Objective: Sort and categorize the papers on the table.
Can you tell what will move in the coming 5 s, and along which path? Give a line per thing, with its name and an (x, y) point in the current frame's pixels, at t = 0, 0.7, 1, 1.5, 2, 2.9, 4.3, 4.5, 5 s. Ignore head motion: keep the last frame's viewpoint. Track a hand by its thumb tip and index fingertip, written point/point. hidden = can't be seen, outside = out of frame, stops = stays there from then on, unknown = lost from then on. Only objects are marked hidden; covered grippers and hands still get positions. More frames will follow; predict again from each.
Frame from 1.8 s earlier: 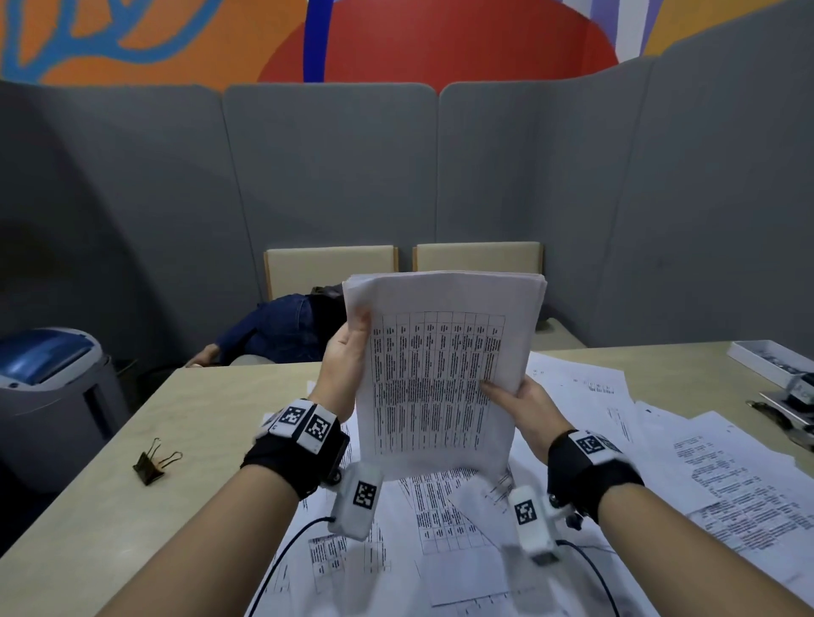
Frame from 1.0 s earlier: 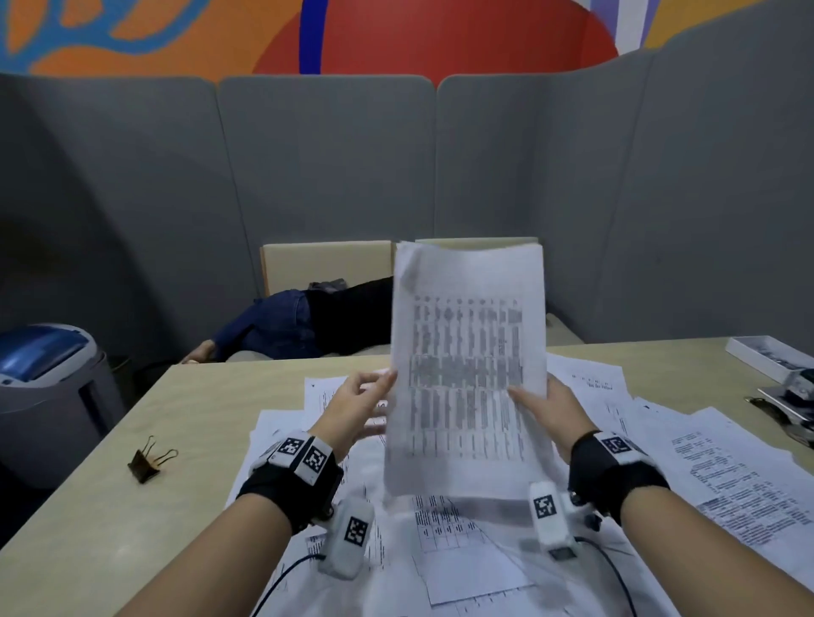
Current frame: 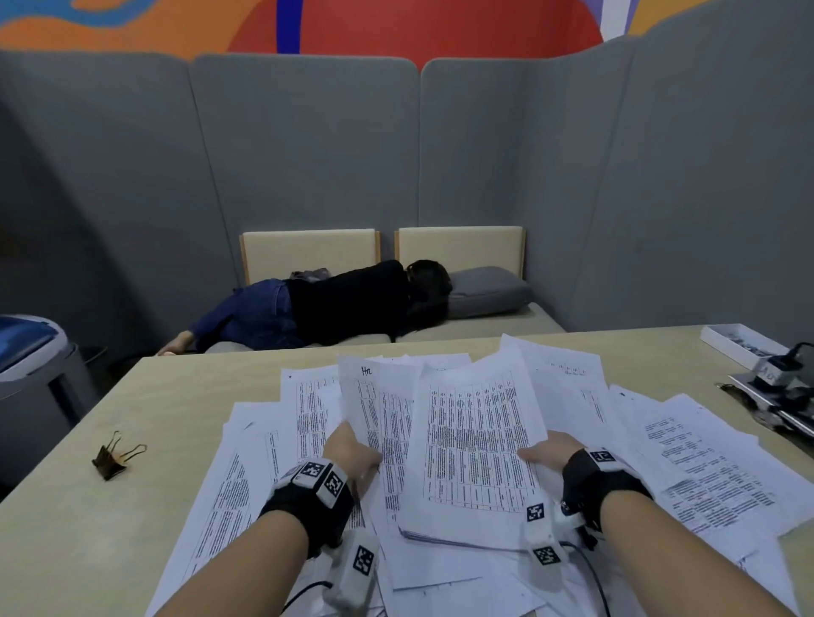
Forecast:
thick stack of printed papers: (474, 449) (475, 446) (474, 445) (476, 447) (517, 492) (497, 454) (405, 364) (406, 354) (390, 346)
bunch of printed sheets marked HR: (385, 439) (369, 448) (369, 449) (327, 330) (387, 374) (384, 451) hidden hidden hidden
left hand: (380, 458)/(362, 443) (333, 424)/(320, 427) (349, 451)/(329, 435) (277, 315)/(272, 320) (322, 350)/(321, 351) (312, 382)/(318, 410) (335, 327)/(305, 294) (339, 324)/(325, 298) (347, 317)/(291, 269)
right hand: (513, 445)/(542, 438) (518, 448)/(535, 444) (518, 450)/(531, 446) (518, 453)/(537, 441) (523, 412)/(533, 437) (514, 424)/(533, 437) (449, 367)/(461, 320) (452, 343)/(465, 306) (434, 335)/(457, 299)

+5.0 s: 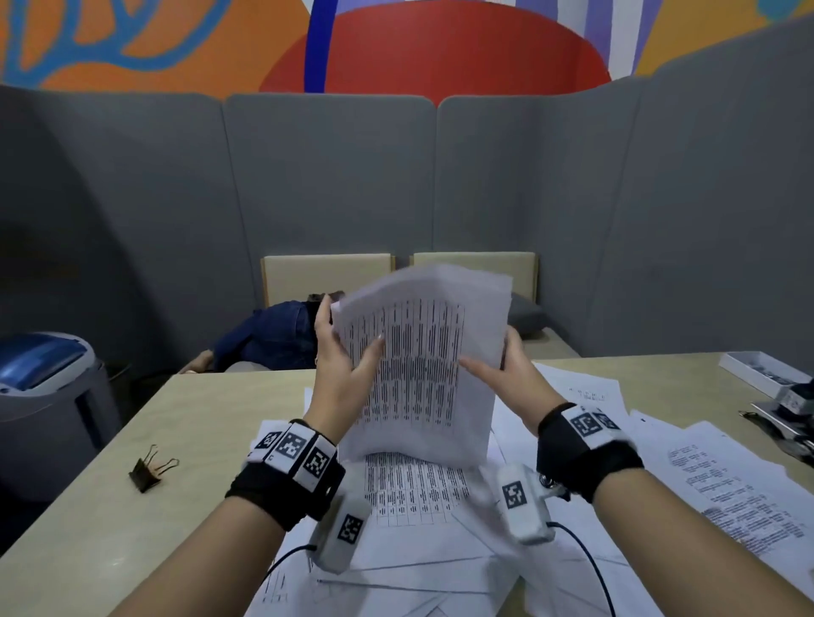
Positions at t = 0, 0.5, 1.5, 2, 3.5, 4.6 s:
thick stack of printed papers: (420, 366) (416, 380) (431, 499) stops
few white sheets with printed tables: (590, 434) (590, 434) (590, 434) (562, 470) (572, 459) (573, 365)
left hand: (380, 338)/(329, 294) (370, 373)/(356, 354) (385, 484)/(367, 485) (386, 488)/(366, 487) (380, 502)/(364, 501) (381, 503)/(364, 495)
right hand: (461, 356)/(482, 323) (460, 386)/(463, 363) (588, 495)/(651, 469) (592, 488)/(632, 477) (579, 478)/(633, 448) (613, 367)/(613, 362)

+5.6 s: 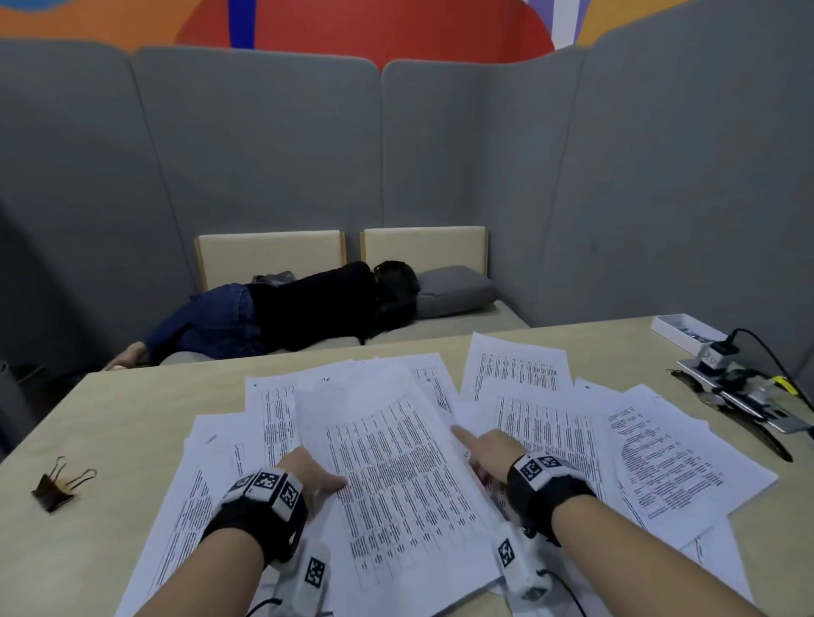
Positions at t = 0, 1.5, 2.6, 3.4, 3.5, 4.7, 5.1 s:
thick stack of printed papers: (397, 490) (392, 483) (381, 477) (394, 362) (394, 337) (378, 332) (382, 361)
pair of white sheets with printed tables: (549, 439) (500, 324) (402, 434) (410, 349) (412, 314) hidden hidden
left hand: (347, 481)/(318, 488) (332, 463)/(317, 484) (322, 443)/(318, 456) (341, 380)/(334, 348) (333, 349)/(330, 314) (298, 313)/(285, 281) (318, 376)/(323, 372)
right hand: (450, 429)/(479, 464) (555, 260)/(552, 266) (455, 395)/(454, 393) (430, 356)/(447, 335) (435, 332)/(448, 308) (425, 308)/(437, 286) (420, 385)/(423, 375)

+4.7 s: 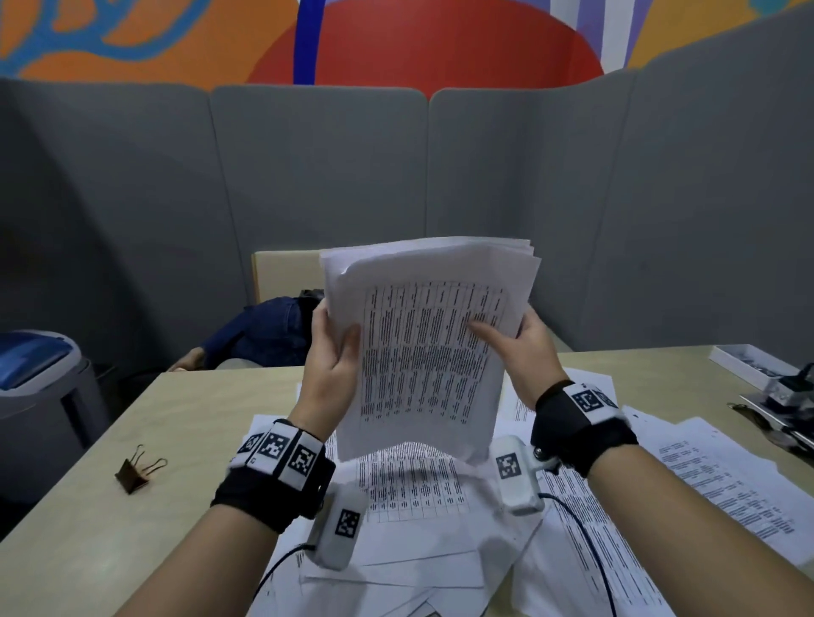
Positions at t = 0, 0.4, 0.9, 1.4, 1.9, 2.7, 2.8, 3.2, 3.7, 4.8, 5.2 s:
thick stack of printed papers: (425, 347) (426, 375) (424, 429) (449, 451) (451, 455) (482, 451) (487, 453) (446, 466) (437, 460) (438, 459) (442, 453)
bunch of table sheets marked HR: (410, 494) (410, 494) (387, 468) (372, 450) (355, 430) (405, 421) (422, 439) (432, 448) (426, 446) (421, 435) (439, 440)
left hand: (354, 326)/(343, 297) (367, 385)/(372, 382) (377, 432)/(363, 430) (358, 476)/(337, 481) (325, 414)/(316, 426) (345, 424)/(348, 438) (361, 444)/(366, 452) (410, 464)/(372, 417) (430, 510)/(391, 442) (446, 498)/(433, 500) (473, 531)/(454, 519)
right hand: (470, 326)/(482, 305) (462, 400)/(465, 391) (460, 434)/(478, 418) (486, 458)/(511, 454) (491, 472)/(506, 467) (497, 428)/(496, 459) (490, 427)/(498, 451) (482, 471)/(479, 461) (470, 462)/(506, 441) (488, 485)/(490, 462) (497, 459)/(504, 451)

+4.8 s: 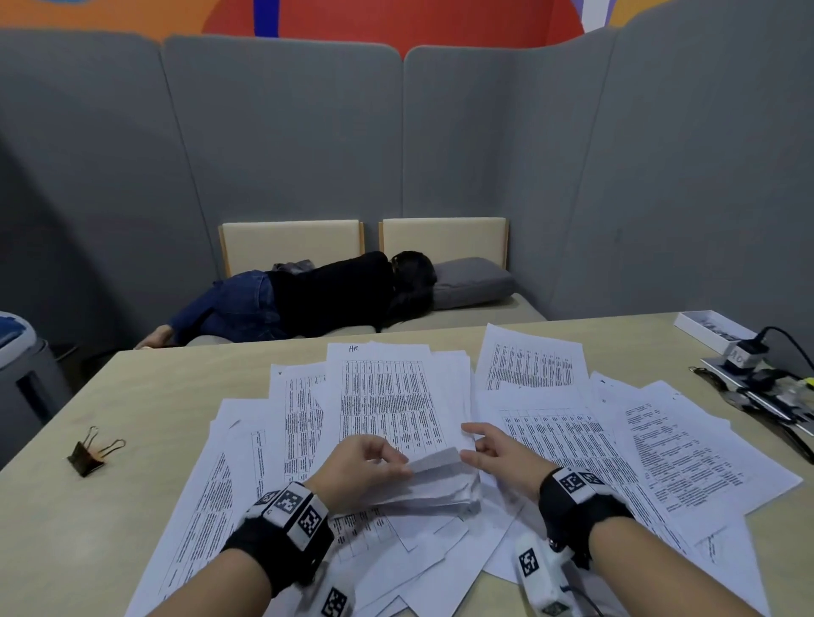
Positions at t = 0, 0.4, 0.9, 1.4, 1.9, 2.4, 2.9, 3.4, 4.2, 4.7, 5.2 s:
thick stack of printed papers: (407, 430) (412, 423) (407, 430) (400, 411) (390, 366) (392, 375) (449, 353) (463, 361) (403, 342) (404, 350) (404, 360)
bunch of table sheets marked HR: (388, 407) (407, 411) (404, 421) hidden hidden hidden hidden hidden hidden hidden hidden
printed sheet with blank back: hidden hidden hidden hidden hidden (387, 244) (302, 344) (391, 360) hidden hidden hidden
left hand: (414, 468)/(401, 470) (440, 499)/(422, 487) (365, 441)/(330, 441) (363, 420)/(344, 410) (352, 374)/(346, 364) (362, 377)/(347, 353) (295, 333)/(301, 329) (419, 375)/(432, 353) (348, 310)/(328, 282) (343, 343)/(336, 308) (348, 335)/(341, 307)
right hand: (457, 453)/(461, 430) (466, 428)/(474, 420) (448, 433)/(470, 424) (451, 426)/(453, 399) (436, 345)/(449, 333) (430, 361)/(429, 342) (472, 333)/(481, 329) (458, 331)/(448, 335) (453, 328)/(456, 308) (466, 317)/(463, 303) (459, 315)/(465, 311)

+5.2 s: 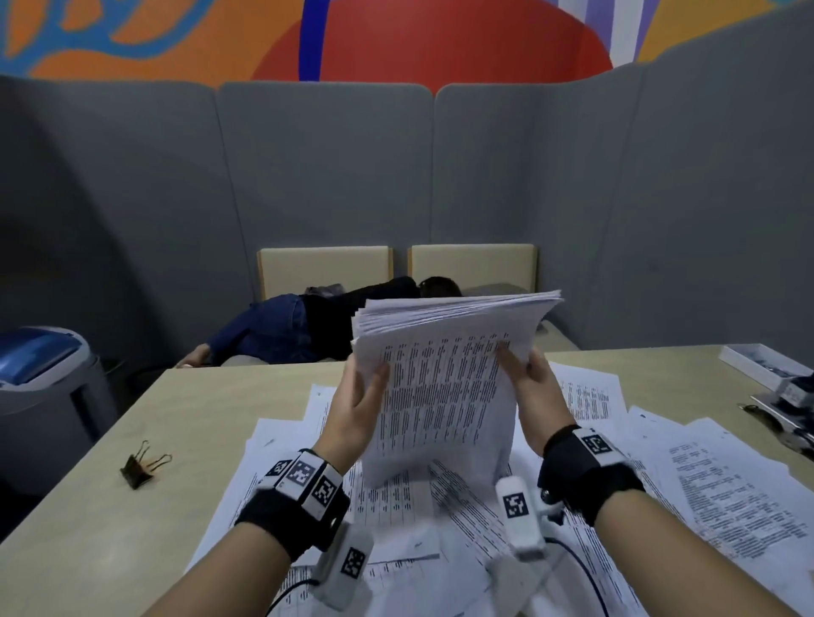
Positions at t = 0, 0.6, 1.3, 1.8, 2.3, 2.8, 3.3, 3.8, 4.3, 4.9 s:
thick stack of printed papers: (441, 388) (435, 376) (439, 487) (439, 487) (441, 488) (478, 503) (440, 535) (442, 526) (437, 497) (424, 337)
loose bunch of printed sheets: (329, 425) (329, 425) (340, 451) (334, 458) (310, 350) (380, 383) (433, 460) (420, 462) (439, 475) hidden
left hand: (388, 362)/(381, 335) (385, 394)/(385, 390) (332, 484)/(293, 468) (312, 480)/(283, 473) (254, 314)/(249, 318) (323, 371)/(315, 371) (368, 475)/(353, 461) (332, 397)/(328, 398) (398, 448)/(359, 444) (351, 323)/(332, 296)
right hand: (496, 346)/(501, 341) (471, 395)/(474, 373) (485, 473)/(485, 466) (485, 473)/(486, 468) (485, 479)/(491, 477) (509, 415)/(492, 459) (479, 484)/(482, 476) (480, 500)/(485, 461) (471, 474)/(491, 450) (456, 359)/(475, 318)

